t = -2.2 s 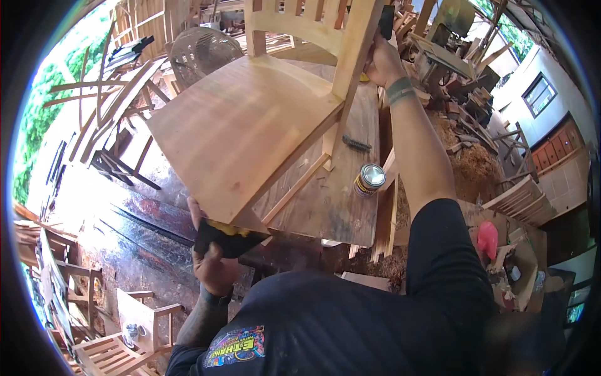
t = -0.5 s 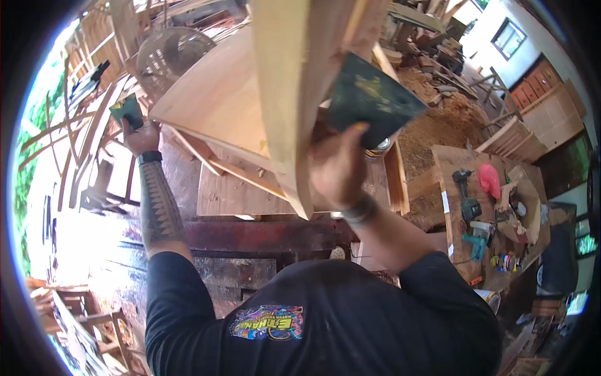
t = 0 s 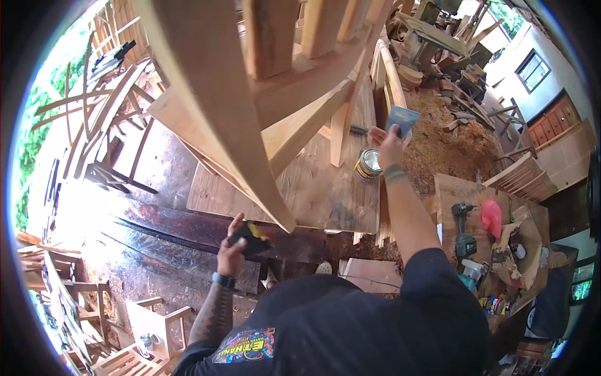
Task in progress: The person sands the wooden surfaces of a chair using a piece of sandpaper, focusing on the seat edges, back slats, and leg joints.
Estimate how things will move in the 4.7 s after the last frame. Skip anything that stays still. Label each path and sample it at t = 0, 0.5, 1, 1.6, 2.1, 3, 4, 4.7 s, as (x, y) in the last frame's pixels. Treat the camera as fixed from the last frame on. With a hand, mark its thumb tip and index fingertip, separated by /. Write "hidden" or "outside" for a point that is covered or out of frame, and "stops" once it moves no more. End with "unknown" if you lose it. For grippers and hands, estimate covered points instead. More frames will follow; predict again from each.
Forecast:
wooden chair with slatted back: (263, 118) (267, 121) (259, 152) (241, 122) (229, 94) (237, 92) (263, 91) (272, 81)
black scraper with yellow putty: (252, 238) (292, 216) (240, 254) (178, 227) (161, 189) (174, 144) (204, 80) (179, 60)
blue-gray metal scraper: (402, 122) (370, 108) (374, 134) (379, 194) (364, 170) (356, 100) (324, 58) (393, 58)
left hand: (246, 235)/(251, 221) (291, 221)/(292, 216) (235, 253)/(235, 243) (169, 226)/(176, 215) (151, 191)/(156, 179) (164, 151)/(172, 139) (197, 78)/(207, 73) (169, 58)/(180, 54)
right hand: (403, 125)/(380, 129) (361, 122)/(356, 115) (353, 180)/(352, 168) (355, 203)/(353, 192) (343, 182)/(339, 178) (341, 114)/(348, 123) (330, 69)/(339, 68) (406, 75)/(378, 59)

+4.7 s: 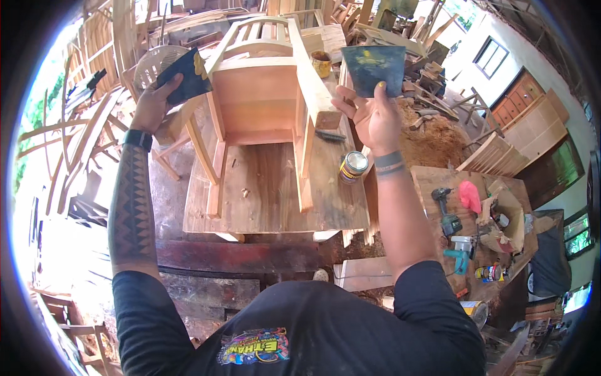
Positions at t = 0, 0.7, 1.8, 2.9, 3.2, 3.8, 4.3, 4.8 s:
wooden chair with slatted back: (260, 99) (223, 95) (228, 141) (230, 145) (233, 142) (227, 145) (222, 152) (216, 151)
black scraper with yellow putty: (185, 77) (189, 125) (192, 141) (200, 143) (197, 142) (200, 142) (203, 141) (203, 125)
blue-gray metal scraper: (374, 70) (211, 112) (302, 185) (308, 218) (306, 199) (302, 207) (300, 214) hidden
left hand: (177, 74)/(185, 71) (179, 109)/(184, 118) (183, 123)/(192, 116) (185, 120)/(193, 116) (186, 120)/(195, 113) (185, 121)/(192, 115) (189, 119)/(193, 121) (193, 122)/(193, 125)
right hand: (384, 82)/(362, 72) (224, 109)/(208, 103) (307, 186)/(301, 182) (317, 219)/(306, 213) (310, 198)/(304, 195) (304, 200)/(302, 197) (293, 211)/(290, 204) (218, 192)/(217, 191)

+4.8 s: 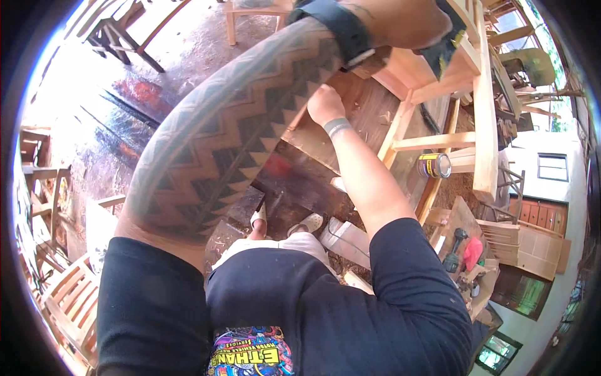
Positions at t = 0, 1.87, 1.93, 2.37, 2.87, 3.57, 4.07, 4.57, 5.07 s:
wooden chair with slatted back: (427, 80) (428, 79) (444, 87) (431, 82) (433, 83) (419, 79) (433, 80) (468, 70) (480, 86)
black scraper with yellow putty: (443, 42) (445, 42) (458, 50) (451, 46) (450, 48) (443, 43) (445, 43) (431, 34) (415, 19)
blue-gray metal scraper: hidden hidden hidden hidden hidden hidden hidden (408, 201) (512, 146)
left hand: (437, 25)/(424, 24) (430, 19)/(419, 25) (434, 26)/(422, 30) (432, 28)/(420, 28) (433, 29)/(421, 27) (425, 26)/(414, 26) (444, 27)/(429, 23) (434, 14)/(429, 18) (424, 4)/(419, 3)
right hand: (315, 92)/(312, 90) (307, 104)/(304, 103) (312, 109)/(308, 109) (304, 88)/(305, 89) (333, 91)/(327, 88) (299, 108)/(301, 110) (311, 112)/(301, 106) (413, 204)/(406, 186) (525, 165)/(518, 140)

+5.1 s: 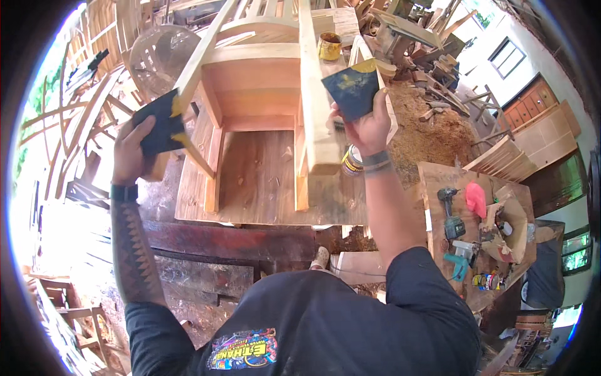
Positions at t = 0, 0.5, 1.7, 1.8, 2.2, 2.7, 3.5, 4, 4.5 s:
wooden chair with slatted back: (258, 89) (247, 91) (283, 77) (239, 90) (243, 96) (219, 109) (217, 87) (219, 63) (226, 90)
black scraper with yellow putty: (161, 123) (131, 143) (184, 102) (157, 133) (173, 116) (172, 117) (160, 108) (153, 104) (169, 90)
blue-gray metal scraper: (353, 90) (300, 124) hidden hidden (190, 71) (181, 81) (200, 138) (178, 92) (379, 93)
left hand: (150, 116)/(161, 107) (120, 149)/(115, 137) (167, 93)/(169, 90) (162, 103)/(164, 100) (156, 110)/(163, 111) (153, 108)/(159, 113) (143, 100)/(150, 108) (152, 117)/(149, 85) (160, 109)/(162, 90)
right hand: (386, 88)/(355, 78) (306, 127)/(303, 121) (337, 135)/(330, 133) (345, 121)/(338, 118) (215, 69)/(197, 68) (184, 77)/(174, 77) (209, 131)/(197, 130) (192, 66)/(172, 76) (377, 90)/(370, 85)

